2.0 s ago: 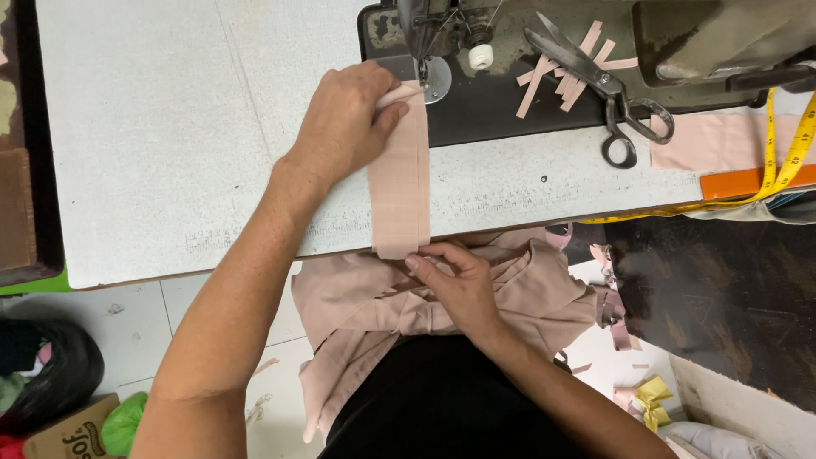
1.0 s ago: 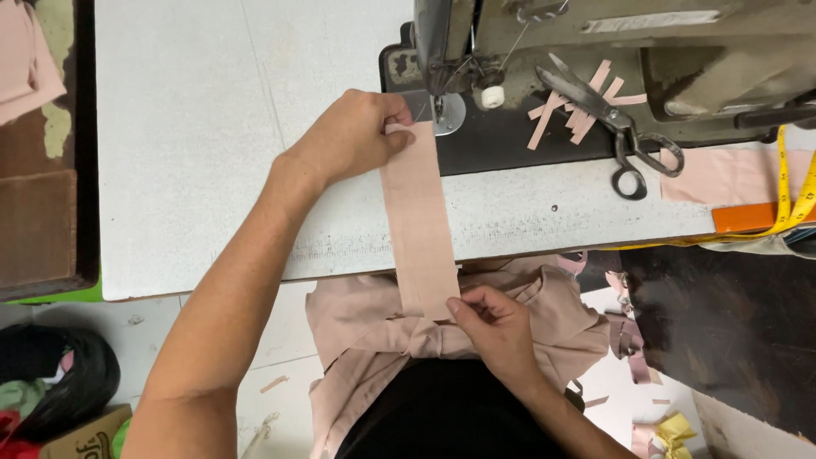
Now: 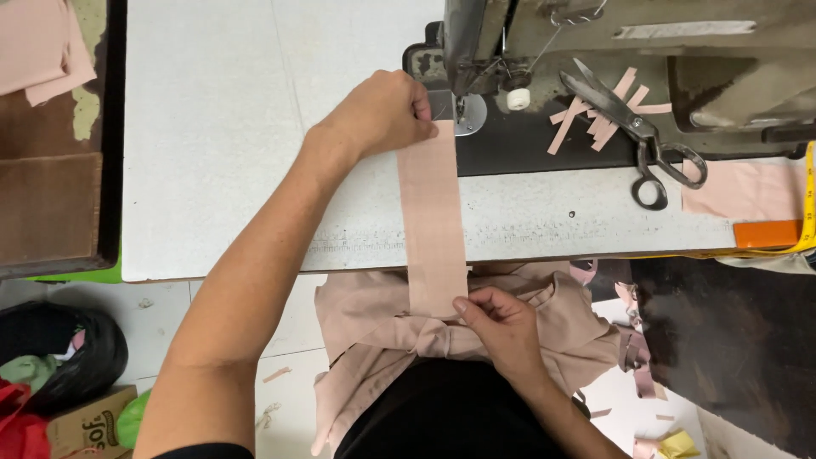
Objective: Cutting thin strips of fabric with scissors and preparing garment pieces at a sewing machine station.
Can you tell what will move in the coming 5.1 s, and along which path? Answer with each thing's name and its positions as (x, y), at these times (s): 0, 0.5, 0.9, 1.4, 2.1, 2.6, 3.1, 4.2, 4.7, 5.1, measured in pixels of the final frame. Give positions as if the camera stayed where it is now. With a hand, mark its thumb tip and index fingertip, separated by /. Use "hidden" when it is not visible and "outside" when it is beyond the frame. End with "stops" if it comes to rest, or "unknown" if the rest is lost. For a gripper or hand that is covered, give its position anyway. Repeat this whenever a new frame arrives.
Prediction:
pink rectangular fabric strip: (432, 218) (435, 216) (435, 213) (436, 213) (436, 207) (443, 193) (445, 191) (443, 170) (440, 137) (441, 136)
left hand: (430, 130)/(421, 134) (435, 129)/(427, 128) (435, 127)/(427, 127) (435, 125)/(430, 128) (433, 120)/(435, 134) (458, 158)/(447, 121) (460, 154)/(451, 116) (464, 183)/(453, 141) (462, 150)/(451, 108) (464, 231)/(456, 203)
right hand: (457, 305)/(460, 307) (461, 305)/(462, 305) (463, 306)/(463, 304) (462, 305)/(470, 315) (465, 305)/(463, 286) (488, 103)/(494, 98) (475, 96)/(497, 115) (462, 238)/(459, 213) (460, 207)/(459, 179) (457, 271)/(466, 231)

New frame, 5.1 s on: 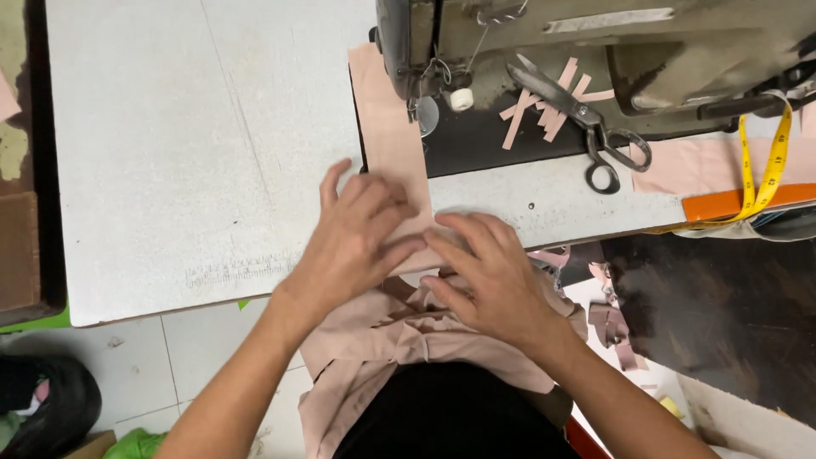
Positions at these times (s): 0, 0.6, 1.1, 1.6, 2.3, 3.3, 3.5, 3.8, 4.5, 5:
pink rectangular fabric strip: (390, 143) (399, 147) (393, 143) (388, 118) (370, 66) (355, 44) (346, 52) (328, 86) (318, 118) (315, 109)
long tapered pink fabric piece: (418, 255) (426, 255) (424, 256) (417, 240) (420, 229) (433, 173) (445, 173) (491, 175) (512, 165) (515, 166)
left hand: (425, 235)/(413, 208) (415, 225)/(408, 228) (420, 228)/(413, 229) (414, 202)/(413, 161) (407, 149)/(403, 102) (376, 158)/(396, 126) (389, 166)/(398, 124) (417, 175)/(401, 123) (431, 153)/(398, 108) (397, 106)/(393, 69)
right hand: (422, 277)/(427, 235) (434, 268)/(429, 242) (428, 265)/(424, 225) (410, 266)/(417, 210) (398, 216)/(411, 160) (366, 201)/(393, 152) (386, 202)/(401, 150) (430, 196)/(410, 142) (664, 111)/(664, 94) outside

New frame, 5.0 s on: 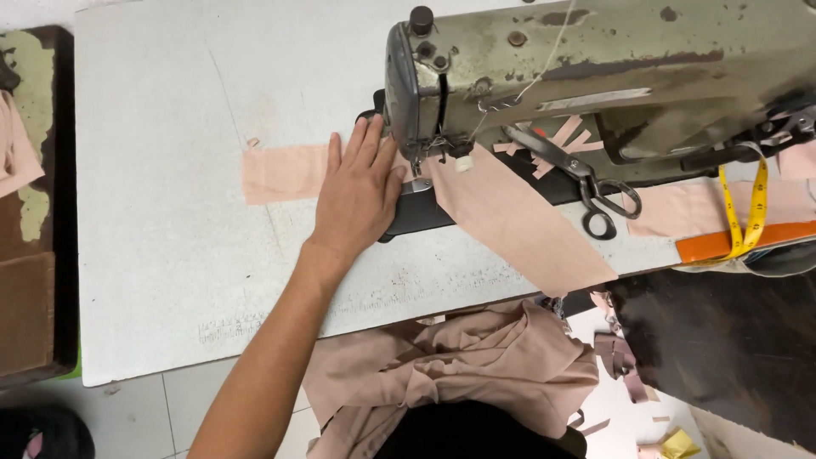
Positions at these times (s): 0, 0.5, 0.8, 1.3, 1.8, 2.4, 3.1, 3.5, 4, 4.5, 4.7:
pink rectangular fabric strip: (325, 172) (301, 200) (241, 248) (215, 304) (198, 312) (204, 313) (230, 246) (272, 280) (269, 280) (283, 274) (283, 271)
long tapered pink fabric piece: (516, 219) (509, 234) (448, 248) (395, 271) (353, 264) (353, 264) hidden hidden hidden hidden hidden
large metal scissors: (580, 172) (580, 172) (584, 185) (427, 358) (347, 298) (330, 282) (386, 449) (419, 350) (406, 330) (425, 340) (437, 345)
left hand: (402, 167)/(397, 133) (372, 191)/(361, 150) (291, 245)/(278, 202) (263, 294)/(244, 256) (261, 295)/(241, 258) (266, 295)/(247, 258) (273, 270)/(238, 225) (331, 305)/(293, 265) (330, 306)/(293, 266) (333, 311)/(304, 261) (307, 288)/(279, 239)
right hand: (809, 102)/(798, 89) outside (611, 231)/(608, 188) (489, 373)/(448, 349) (359, 345)/(349, 296) (343, 327)/(335, 285) outside/(400, 458) (443, 402)/(432, 345) (424, 386)/(420, 326) (454, 393)/(437, 336) (477, 389)/(455, 341)

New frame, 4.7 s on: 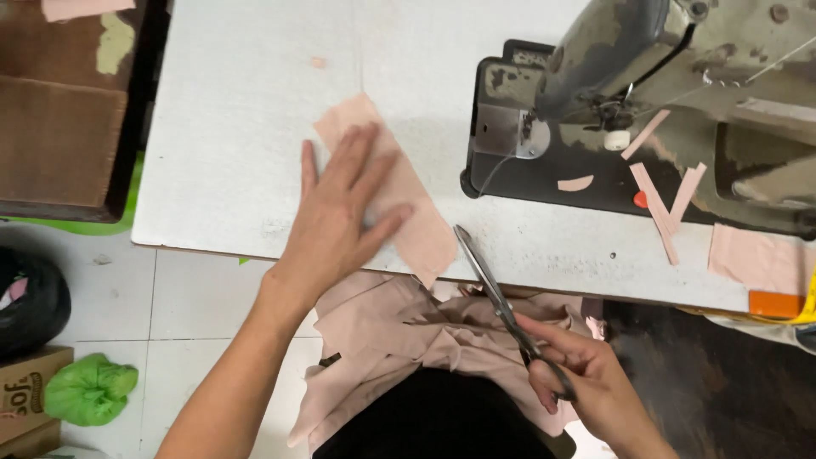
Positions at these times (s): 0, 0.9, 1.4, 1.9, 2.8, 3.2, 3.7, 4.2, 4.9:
pink rectangular fabric strip: (388, 186) (404, 234) (379, 162) (364, 135) (365, 217) (368, 212) (325, 143) (285, 100) (285, 100)
large metal scissors: (504, 310) (490, 223) (561, 234) (637, 196) (642, 191) stops
left hand: (409, 212)/(392, 153) (414, 267)/(415, 204) (386, 166)/(366, 109) (399, 154)/(387, 108) (425, 218)/(418, 197) (428, 204)/(421, 183) (385, 139)/(386, 124) (391, 317)/(375, 291) (332, 287)/(350, 284)
right hand: (536, 363)/(517, 313) (515, 265)/(495, 222) (592, 285)/(573, 238) (642, 247)/(656, 196) (486, 268)/(488, 224) (553, 175)/(557, 159) (605, 291)/(608, 273) (525, 355)/(518, 338) (438, 322)/(419, 304)

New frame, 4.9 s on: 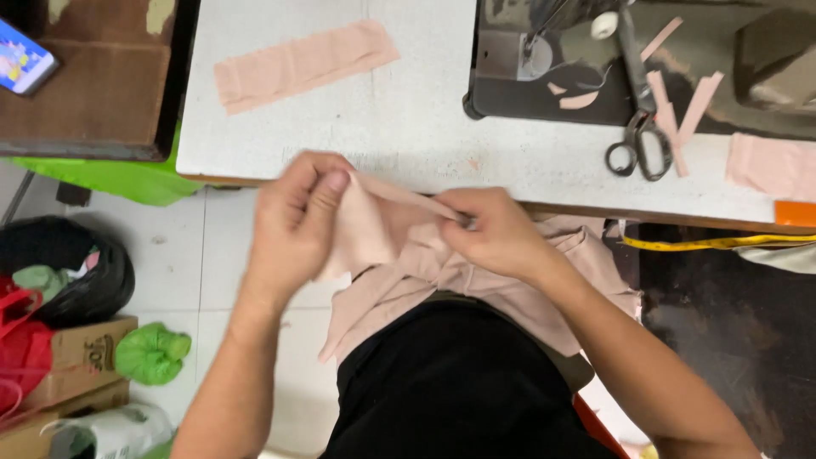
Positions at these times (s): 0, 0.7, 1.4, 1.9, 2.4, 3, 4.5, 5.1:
long tapered pink fabric piece: (383, 219) (436, 139) (418, 132) (418, 132) (418, 132) (418, 132) (443, 125) (444, 123)
pink rectangular fabric strip: (775, 166) (775, 166) (797, 180) (558, 230) (440, 170) (405, 145) (416, 126) (418, 120)
left hand: (339, 173)/(356, 174) (314, 87)/(308, 74) (316, 93)/(317, 94) (624, 241)/(629, 146) (405, 122)/(399, 118) (345, 96)/(336, 80) (495, 133)/(510, 100) (504, 139)/(516, 96)
right hand: (443, 229)/(425, 214) (625, 141)/(634, 125) (772, 191)/(804, 170) (632, 202)/(622, 197) (521, 190)/(514, 173) (489, 133)/(491, 99) (545, 51)/(553, 58) (547, 51)/(556, 59)

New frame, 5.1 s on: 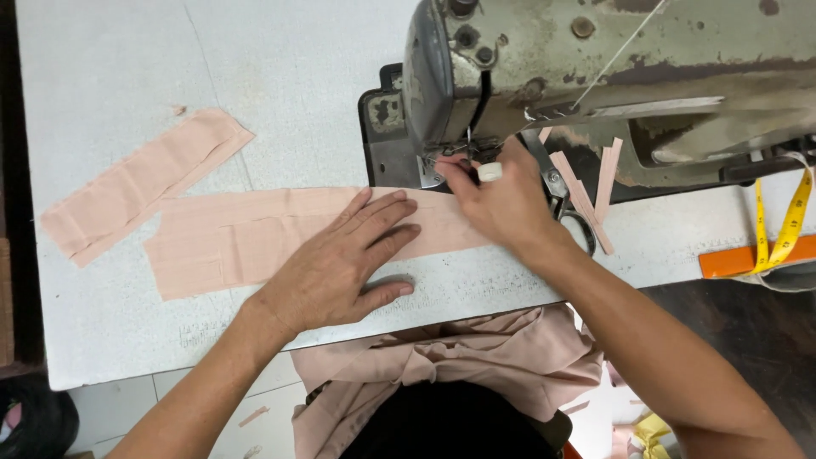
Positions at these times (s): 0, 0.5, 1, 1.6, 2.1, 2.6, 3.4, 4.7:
long tapered pink fabric piece: (357, 227) (349, 197) (348, 193) (349, 203) (348, 200) (347, 196) (348, 192) (332, 222)
pink rectangular fabric strip: (325, 242) (332, 211) (329, 209) (326, 216) (327, 214) (331, 213) (333, 216) (335, 227)
left hand: (415, 286)/(418, 228) (420, 250)/(420, 185) (420, 249)/(416, 182) (422, 265)/(421, 192) (421, 257)/(420, 184) (422, 260)/(421, 185) (425, 266)/(427, 187) (397, 207)/(425, 170)
right hand: (440, 163)/(453, 160) (463, 167)/(501, 181) (448, 164)/(485, 175) (477, 142)/(444, 153) (464, 160)/(465, 171) (459, 158)/(479, 174) (701, 173)/(699, 154) (518, 203)/(514, 167)

